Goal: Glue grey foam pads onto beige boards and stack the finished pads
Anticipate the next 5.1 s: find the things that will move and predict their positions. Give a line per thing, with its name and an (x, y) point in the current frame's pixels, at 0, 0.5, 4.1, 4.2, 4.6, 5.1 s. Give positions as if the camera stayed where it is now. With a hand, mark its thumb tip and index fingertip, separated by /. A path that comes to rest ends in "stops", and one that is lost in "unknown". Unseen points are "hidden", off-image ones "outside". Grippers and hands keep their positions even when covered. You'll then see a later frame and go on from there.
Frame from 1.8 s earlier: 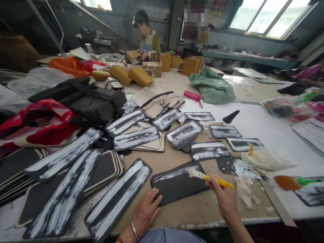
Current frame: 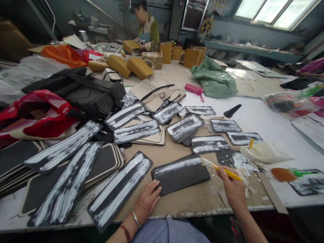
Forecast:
yellow-handled glue brush: (222, 171) (186, 175) hidden hidden (181, 189) (202, 181)
left hand: (158, 195)/(162, 189) (157, 194)/(162, 189) (158, 196)/(162, 188) (153, 196)/(161, 188) (147, 191)/(157, 186) (151, 189)/(160, 187)
right hand: (221, 169)/(220, 167) (187, 178)/(183, 172) unknown

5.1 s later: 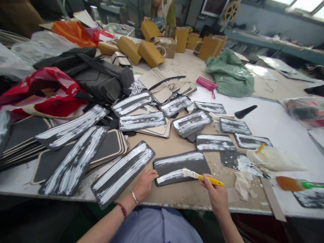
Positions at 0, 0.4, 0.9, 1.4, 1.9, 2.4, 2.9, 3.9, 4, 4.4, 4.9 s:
yellow-handled glue brush: (204, 178) (229, 180) (211, 174) (205, 175) (204, 169) (225, 174) (209, 186) (180, 180) (177, 181) (223, 182) (221, 177)
left hand: (152, 177)/(160, 177) (152, 179)/(161, 176) (154, 175)/(156, 167) (160, 173)/(157, 177) (160, 173)/(157, 176) (160, 173)/(157, 175) (158, 174)/(158, 175) (159, 174)/(157, 176) (159, 174)/(157, 176) (160, 175)/(157, 177) (162, 176)/(158, 176)
right hand: (205, 176)/(204, 176) (233, 176)/(231, 177) (216, 171)/(213, 172) (210, 173)/(207, 172) (209, 168)/(207, 167) (231, 173)/(228, 171) (211, 187)/(209, 183) (182, 179)/(180, 178) (182, 181)/(180, 180) (230, 180)/(228, 179) (229, 175)/(225, 175)

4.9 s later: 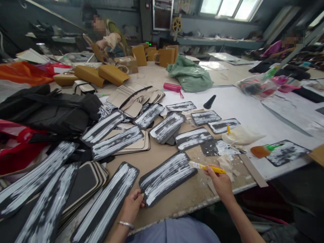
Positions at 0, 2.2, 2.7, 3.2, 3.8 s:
yellow-handled glue brush: (208, 168) (236, 132) (236, 132) (197, 170) (174, 171)

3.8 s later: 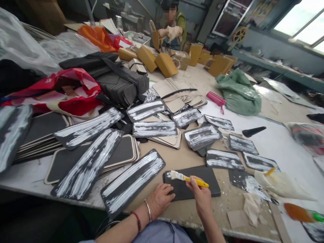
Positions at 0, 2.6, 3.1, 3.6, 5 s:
yellow-handled glue brush: (188, 180) (273, 188) (256, 190) (237, 192) (227, 185)
right hand: (191, 178)/(190, 177) (287, 183)/(283, 183) unknown

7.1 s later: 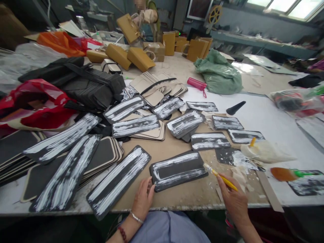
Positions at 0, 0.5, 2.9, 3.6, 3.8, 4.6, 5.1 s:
yellow-handled glue brush: (221, 177) (202, 182) (247, 177) (214, 181) (197, 186) (176, 182) (211, 170)
left hand: (153, 185)/(153, 178) (151, 182)/(151, 176) (159, 178)/(155, 182) (156, 181)/(155, 184) stops
right hand: (219, 180)/(219, 176) (201, 189)/(199, 182) (246, 176)/(243, 173) (213, 186)/(211, 181) (197, 189)/(196, 184) (177, 182)/(177, 180) (211, 171)/(210, 169)

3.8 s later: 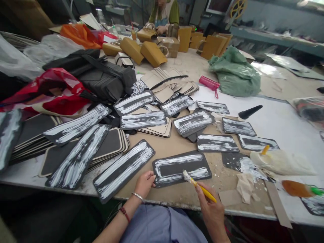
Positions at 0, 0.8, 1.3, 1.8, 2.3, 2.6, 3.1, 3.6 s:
yellow-handled glue brush: (199, 186) (178, 179) (215, 172) (212, 168) (210, 179) (201, 183) (190, 182) (189, 181)
left hand: (157, 176)/(156, 178) (156, 177)/(156, 177) (157, 177)/(156, 176) (158, 176)/(156, 175) (157, 177)/(155, 174) (156, 175)/(154, 169) (153, 176)/(154, 179) (153, 176)/(156, 178)
right hand: (198, 189)/(197, 184) (179, 179)/(179, 178) (215, 173)/(214, 171) (212, 170)/(208, 166) (209, 184)/(205, 177) (200, 187)/(198, 181) (189, 186)/(188, 180) (188, 186)/(186, 180)

